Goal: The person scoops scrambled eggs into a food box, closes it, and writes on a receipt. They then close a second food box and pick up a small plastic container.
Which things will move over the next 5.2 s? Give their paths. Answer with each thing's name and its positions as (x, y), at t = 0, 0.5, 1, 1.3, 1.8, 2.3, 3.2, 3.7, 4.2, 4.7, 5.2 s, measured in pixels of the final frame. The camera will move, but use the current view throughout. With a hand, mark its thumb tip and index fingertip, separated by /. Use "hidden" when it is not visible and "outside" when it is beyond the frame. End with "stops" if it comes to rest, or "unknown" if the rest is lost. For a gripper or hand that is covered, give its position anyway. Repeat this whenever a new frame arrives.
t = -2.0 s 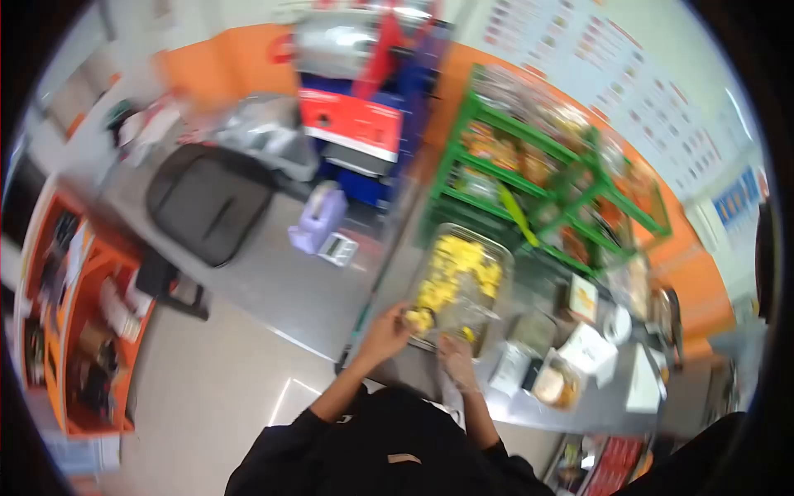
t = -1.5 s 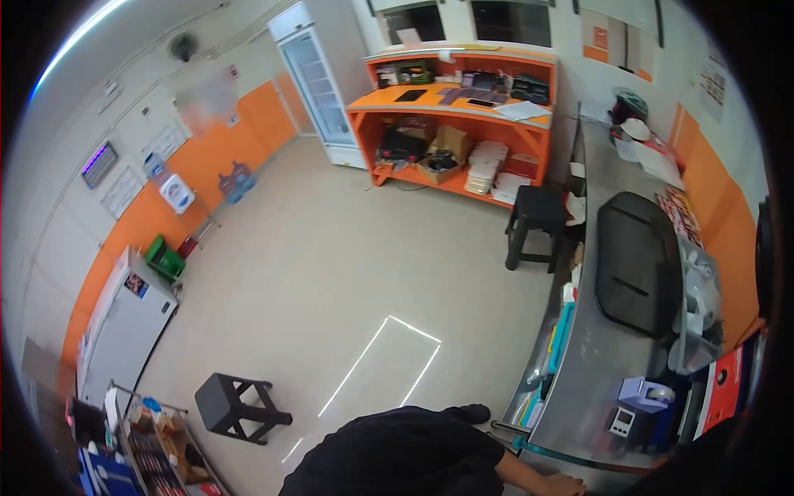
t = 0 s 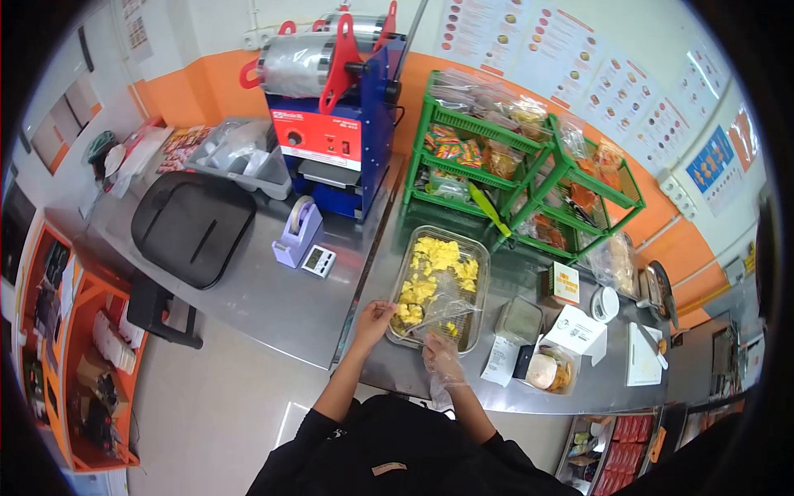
black measuring scoop: (408, 316) (407, 311) (408, 316) (406, 315) (402, 319) (406, 318) (467, 331) (526, 349) (550, 366) (557, 371) (550, 368)
clear cling film: (444, 304) (447, 303) (446, 304) (446, 304) (444, 305) (443, 306) (443, 306) (456, 301) (464, 297) (459, 298) (455, 302)
left hand: (397, 308)/(387, 304) (395, 307)/(389, 305) (394, 309)/(389, 304) (395, 310)/(388, 308) (395, 319)/(388, 306) (393, 313)/(387, 301) (396, 306)/(394, 296) (436, 306)/(435, 291) (449, 307)/(447, 288) (446, 311)/(442, 296) (440, 317)/(431, 302)
right hand: (427, 336)/(424, 342) (426, 333)/(423, 334) (431, 335)/(432, 334) (411, 338)/(413, 341) (416, 338)/(412, 339) (422, 337)/(416, 338) (483, 356)/(473, 355) (531, 377)/(522, 372) (536, 394)/(544, 382) (542, 395)/(554, 384) (535, 397)/(548, 381)

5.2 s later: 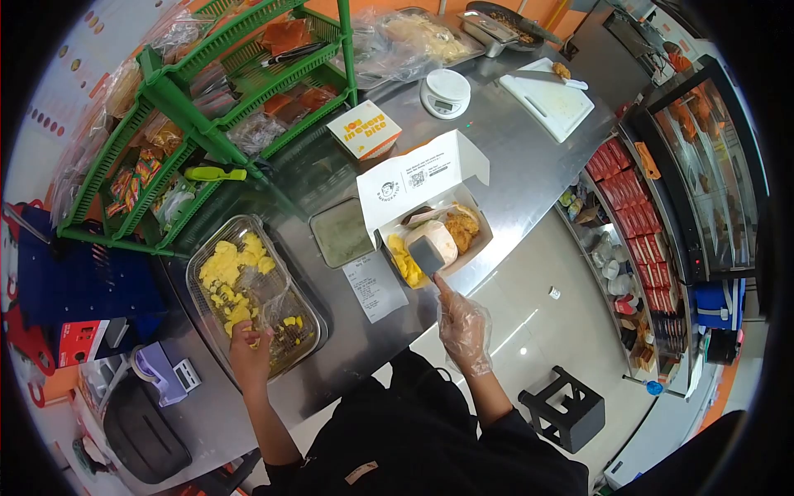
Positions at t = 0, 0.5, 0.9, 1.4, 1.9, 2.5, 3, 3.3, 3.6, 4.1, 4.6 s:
black measuring scoop: (427, 257) (425, 252) (417, 262) (276, 348) (263, 328) stops
clear cling film: (267, 298) (266, 297) (263, 299) (254, 298) (246, 300) (240, 310) (251, 318) (252, 318) (256, 315) (259, 309) (255, 305)
left hand: (268, 332)/(249, 326) (265, 338)/(250, 325) (259, 334)/(249, 324) (260, 330)/(245, 309) (233, 331)/(239, 330) (298, 366)/(274, 352) (273, 383)/(256, 381) (274, 381)/(261, 384) (278, 379)/(266, 383) (279, 381)/(264, 381) (244, 436)/(223, 435)
right hand: (442, 304)/(437, 277) (441, 300)/(436, 272) (448, 294)/(441, 284) (299, 351)/(310, 352) (313, 326)/(314, 301) (283, 323)/(289, 299) (286, 325)/(294, 318) (296, 328)/(316, 331) (317, 323)/(332, 326) (334, 323)/(339, 326) (317, 392)/(312, 377)

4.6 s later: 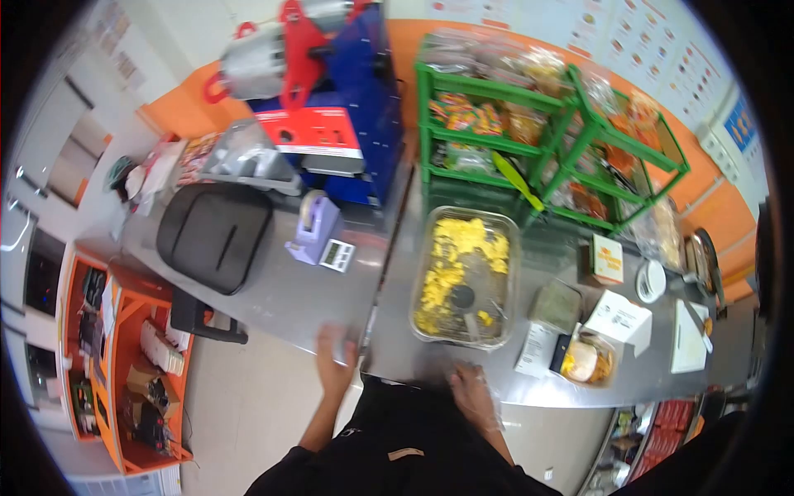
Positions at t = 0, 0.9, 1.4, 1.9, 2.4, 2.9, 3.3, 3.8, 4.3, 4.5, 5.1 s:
black mesh food cover: (213, 236) (210, 234) (209, 234) (171, 261) (369, 374) (463, 304) (463, 289) (457, 279) stops
clear plastic glove: hidden hidden hidden hidden hidden hidden hidden hidden (594, 423) (601, 416) (627, 410)
left hand: (350, 344)/(337, 327) (165, 230)/(177, 210) (162, 210)/(162, 209) (88, 257)/(87, 264) (291, 293)/(280, 302) (456, 240)/(452, 246) (465, 221)/(464, 230) (593, 435)/(599, 416) (627, 408)/(628, 402) (618, 422)/(616, 417) (622, 419)/(620, 420)
right hand: (456, 376)/(458, 363) (364, 414)/(373, 413) (366, 422)/(373, 425) (406, 411)/(413, 407) (479, 476)/(481, 470) outside (528, 486)/(524, 482) (596, 412)/(622, 396) (612, 430)/(602, 414) (637, 419)/(617, 416) (668, 406)/(640, 416)

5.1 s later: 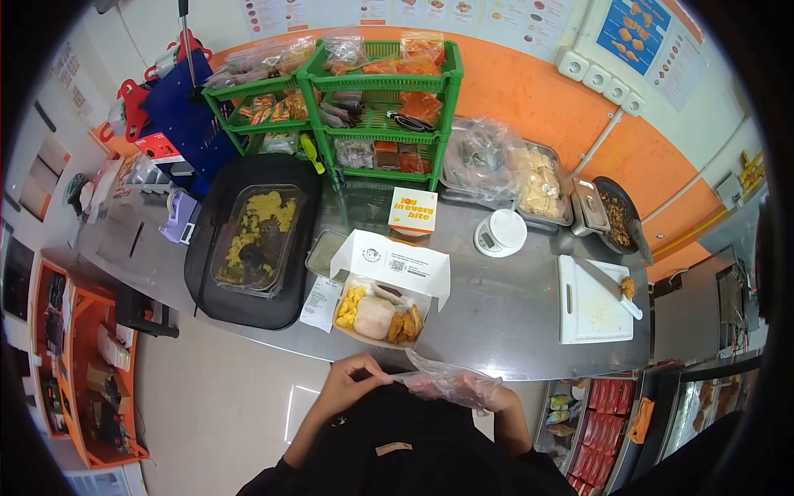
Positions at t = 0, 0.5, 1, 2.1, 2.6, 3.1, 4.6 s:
takeout box with rice and chicken: (385, 300) (385, 300) (407, 297) (460, 289) stops
black pen: (135, 239) (135, 239) (135, 239) (135, 239) (114, 222) (334, 344) (336, 317)
clear plastic glove: (449, 382) (329, 236) (360, 206) stops
left hand: (388, 381)/(382, 381) (259, 224)/(265, 223) (319, 211)/(311, 185) (135, 262)/(128, 254) (116, 241)/(120, 242) (295, 341)/(302, 324) (325, 349)/(324, 337)
right hand: (459, 376)/(419, 384) (441, 306)/(452, 295) (452, 303)/(455, 302) (430, 409)/(441, 415) (243, 350)/(254, 347) (331, 320)/(317, 318) (329, 298)/(331, 306)

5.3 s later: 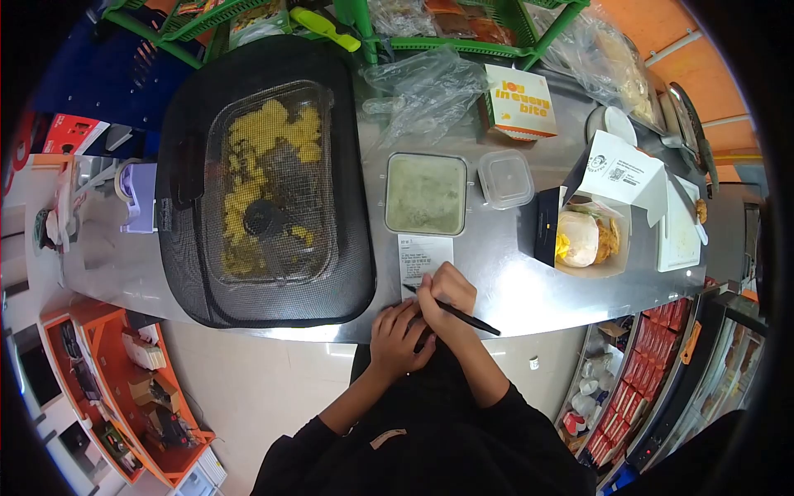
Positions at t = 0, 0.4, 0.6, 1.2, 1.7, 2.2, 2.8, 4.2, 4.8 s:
black pen: (452, 310) (483, 303) (473, 288) (474, 291) (471, 287) (476, 288) (461, 299) stops
right hand: (430, 277)/(442, 299) (452, 261)/(464, 276) (447, 250)/(456, 274) (451, 253)/(460, 275) (447, 253)/(458, 274) (453, 256)/(462, 277) (441, 257)/(446, 271) (437, 260)/(449, 275) (434, 263)/(446, 278)

